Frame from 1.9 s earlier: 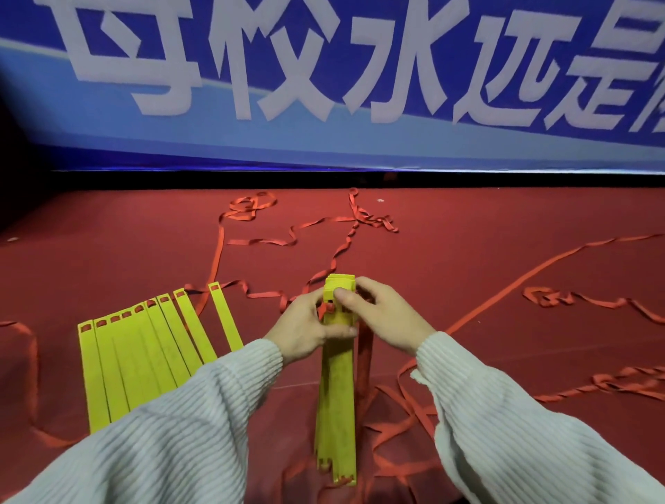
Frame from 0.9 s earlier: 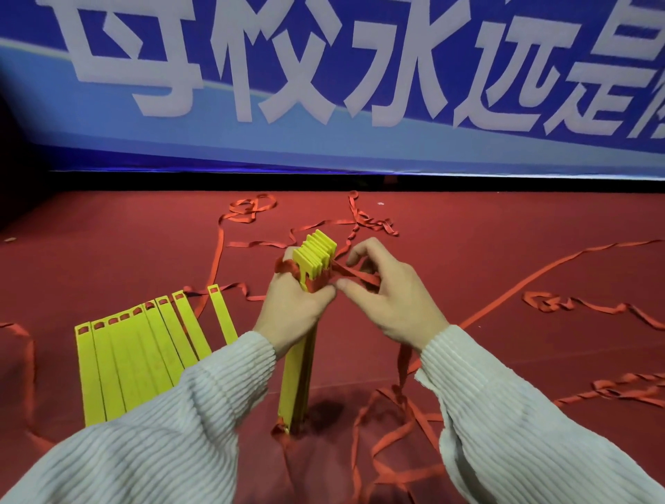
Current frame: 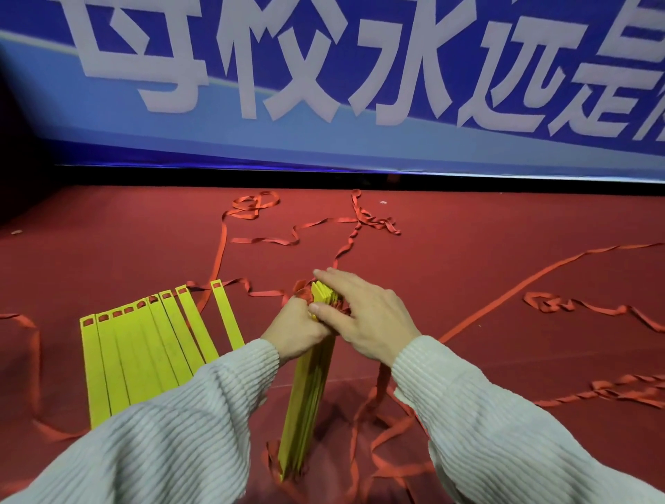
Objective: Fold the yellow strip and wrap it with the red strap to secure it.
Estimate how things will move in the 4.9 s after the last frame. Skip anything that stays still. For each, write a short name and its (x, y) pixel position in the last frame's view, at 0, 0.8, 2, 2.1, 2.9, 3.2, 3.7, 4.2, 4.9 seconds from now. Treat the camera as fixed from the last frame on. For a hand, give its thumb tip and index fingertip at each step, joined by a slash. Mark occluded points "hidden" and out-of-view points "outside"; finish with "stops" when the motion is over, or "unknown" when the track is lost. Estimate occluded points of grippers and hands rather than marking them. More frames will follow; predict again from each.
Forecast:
bundle of yellow strips: (310, 376) (312, 373) (304, 335) (298, 339) (321, 383) (332, 382) (315, 357) (316, 361) (331, 356)
red strap: (341, 303) (350, 313) (342, 257) (337, 257) (328, 311) (333, 309) (337, 268) (341, 266) (364, 280)
left hand: (333, 327)/(324, 323) (348, 332)/(362, 308) (335, 270)/(333, 272) (337, 272)/(334, 271) (334, 350)/(340, 350) (345, 354)/(343, 335) (357, 286)/(342, 266) (360, 314)/(362, 287) (372, 306)/(383, 286)
right hand: (313, 303)/(313, 267) (338, 311)/(329, 268) (341, 269)/(352, 257) (349, 260)/(352, 266) (334, 298)/(315, 263) (340, 300)/(333, 275) (349, 275)/(366, 266) (355, 267)/(345, 245) (327, 266)/(336, 256)

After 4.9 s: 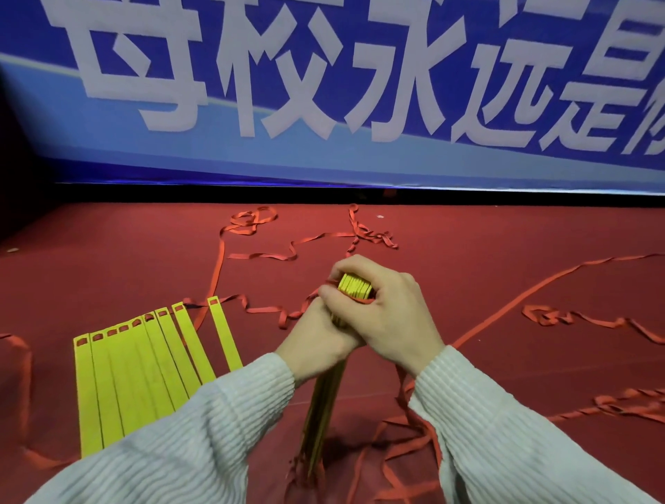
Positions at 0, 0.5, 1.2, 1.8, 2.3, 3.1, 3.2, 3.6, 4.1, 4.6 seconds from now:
bundle of yellow strips: (329, 379) (320, 368) (324, 366) (321, 274) (300, 294) (329, 343) (323, 347) (322, 358) (334, 329) (330, 319)
red strap: (362, 301) (334, 270) (348, 262) (334, 233) (326, 233) (342, 237) (340, 238) (330, 253) (335, 232) (365, 234)
left hand: (370, 327)/(381, 307) (356, 303)/(354, 289) (360, 323)/(358, 288) (341, 269)/(329, 250) (319, 265)/(308, 243) (358, 308)/(373, 287) (359, 312)/(367, 290) (355, 324)/(371, 308) (365, 279)/(339, 259) (368, 291)/(362, 280)
right hand: (324, 288)/(333, 278) (341, 285)/(358, 244) (359, 267)/(352, 248) (342, 248)/(352, 244) (363, 238)/(350, 241) (358, 238)/(346, 232) (359, 241)/(351, 228) (348, 248)/(326, 225) (320, 229)/(328, 216) (342, 227)/(340, 228)

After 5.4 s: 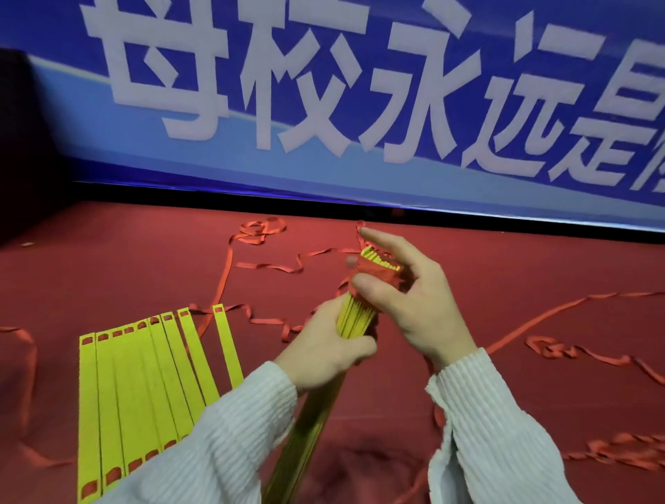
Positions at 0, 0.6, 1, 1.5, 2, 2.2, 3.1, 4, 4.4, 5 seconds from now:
bundle of yellow strips: (327, 379) (353, 357) (332, 341) (347, 352) (360, 355) (333, 352) (356, 362) (362, 355) (347, 348) (367, 331)
red strap: (376, 273) (380, 263) (352, 250) (381, 253) (374, 256) (354, 244) (369, 240) (365, 240) (373, 234) (357, 245)
left hand: (373, 350)/(365, 333) (385, 317)/(370, 283) (376, 290)/(358, 272) (390, 312)/(385, 311) (390, 330)/(366, 307) (364, 306)/(347, 301) (382, 324)/(371, 306) (399, 316)/(380, 289) (379, 320)/(370, 297) (401, 313)/(375, 279)
right hand: (353, 279)/(357, 237) (355, 254)/(366, 239) (357, 251)/(367, 245) (363, 248)/(369, 240) (350, 248)/(363, 238) (356, 261)/(379, 263) (364, 257)/(384, 274) (371, 255)/(372, 253) (410, 247)/(414, 254) (378, 256)/(376, 242)

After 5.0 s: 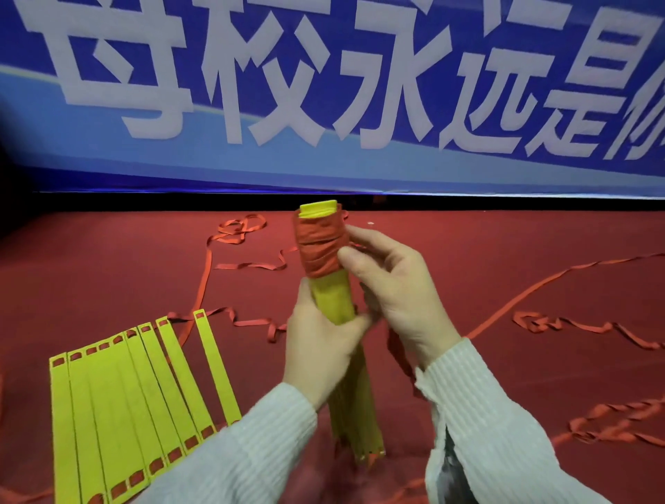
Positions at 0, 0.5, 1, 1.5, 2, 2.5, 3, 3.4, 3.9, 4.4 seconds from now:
bundle of yellow strips: (342, 333) (317, 351) (335, 352) (333, 353) (335, 324) (318, 337) (352, 362) (325, 346) (341, 355) (310, 348)
red strap: (321, 241) (328, 239) (321, 232) (345, 227) (335, 237) (339, 228) (340, 229) (332, 212) (349, 225) (327, 215)
left hand: (377, 310)/(347, 275) (357, 312)/(334, 320) (364, 303)/(350, 293) (377, 315)/(360, 311) (377, 315)/(349, 281) (366, 300)/(338, 304) (394, 322)/(373, 324) (360, 288)/(346, 282) (389, 321)/(368, 302) (345, 297)/(325, 287)
right hand: (345, 252)/(342, 236) (352, 253)/(350, 238) (329, 260)/(341, 245) (362, 252)/(370, 237) (337, 264)/(341, 232) (363, 251)/(371, 248) (341, 257)/(357, 245) (373, 244)/(388, 256) (356, 254)/(359, 249) (382, 245)/(385, 252)

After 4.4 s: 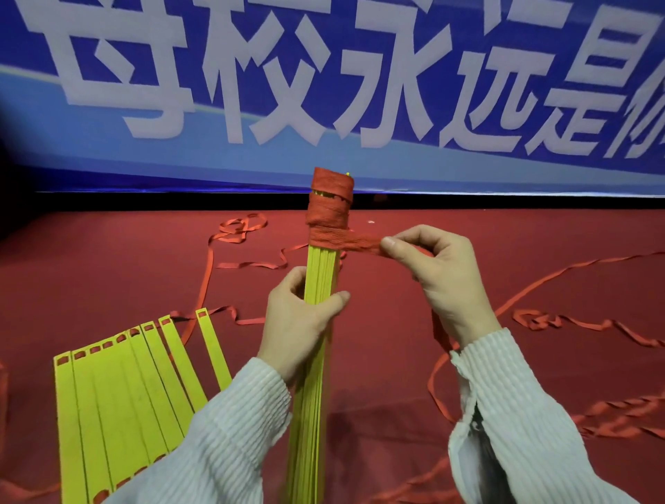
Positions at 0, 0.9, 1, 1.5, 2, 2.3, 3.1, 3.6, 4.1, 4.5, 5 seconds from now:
bundle of yellow strips: (315, 343) (332, 338) (334, 338) (361, 336) (342, 336) (365, 330) (361, 338) (312, 337) (276, 342) (267, 336) (285, 340)
red strap: (331, 213) (370, 214) (367, 209) (367, 215) (362, 204) (371, 199) (375, 209) (309, 213) (229, 213) (246, 208) (290, 220)
left hand: (349, 294)/(329, 284) (371, 313)/(351, 283) (370, 305)/(345, 279) (403, 324)/(381, 293) (374, 302)/(357, 280) (377, 301)/(388, 288) (375, 300)/(382, 297) (341, 278)/(322, 287) (282, 259)/(277, 264) (285, 267)/(275, 267) (314, 281)/(302, 280)
right hand: (385, 243)/(388, 249) (380, 244)/(398, 256) (385, 241)/(409, 259) (354, 249)/(374, 242) (391, 235)/(399, 244) (367, 243)/(369, 235) (369, 248)/(377, 239) (386, 261)/(380, 258) (405, 263)/(393, 266) (386, 270)/(373, 277) (357, 273)/(348, 266)

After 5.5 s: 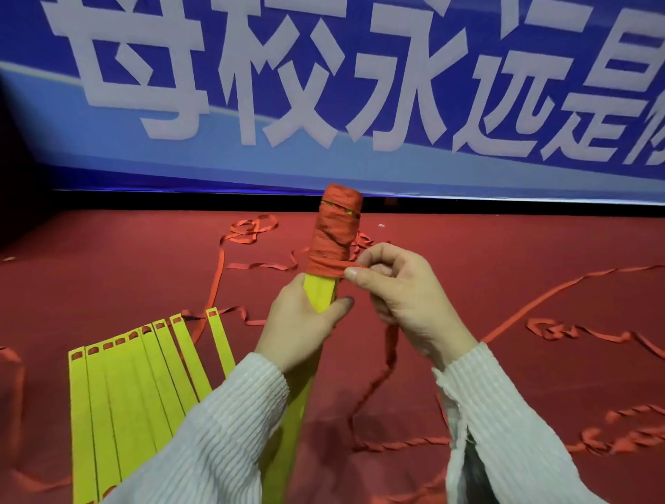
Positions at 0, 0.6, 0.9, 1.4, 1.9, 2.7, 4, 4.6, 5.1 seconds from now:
bundle of yellow strips: (309, 348) (328, 349) (341, 348) (340, 341) (361, 337) (346, 336) (352, 331) (350, 335) (359, 330)
red strap: (336, 233) (350, 238) (362, 226) (343, 214) (365, 212) (364, 208) (377, 200) (354, 209) (379, 200)
left hand: (351, 296)/(332, 289) (374, 311)/(361, 308) (372, 297)/(373, 296) (372, 285)/(356, 276) (371, 275)/(389, 288) (378, 302)/(354, 270) (375, 298)/(374, 273) (379, 304)/(368, 281) (357, 262)/(389, 287)
right hand: (346, 272)/(359, 271) (357, 278)/(355, 259) (361, 268)/(351, 257) (391, 249)/(400, 257) (371, 257)/(363, 258) (396, 245)/(401, 254) (402, 250)/(410, 256) (388, 264)/(386, 259) (391, 257)/(401, 266)

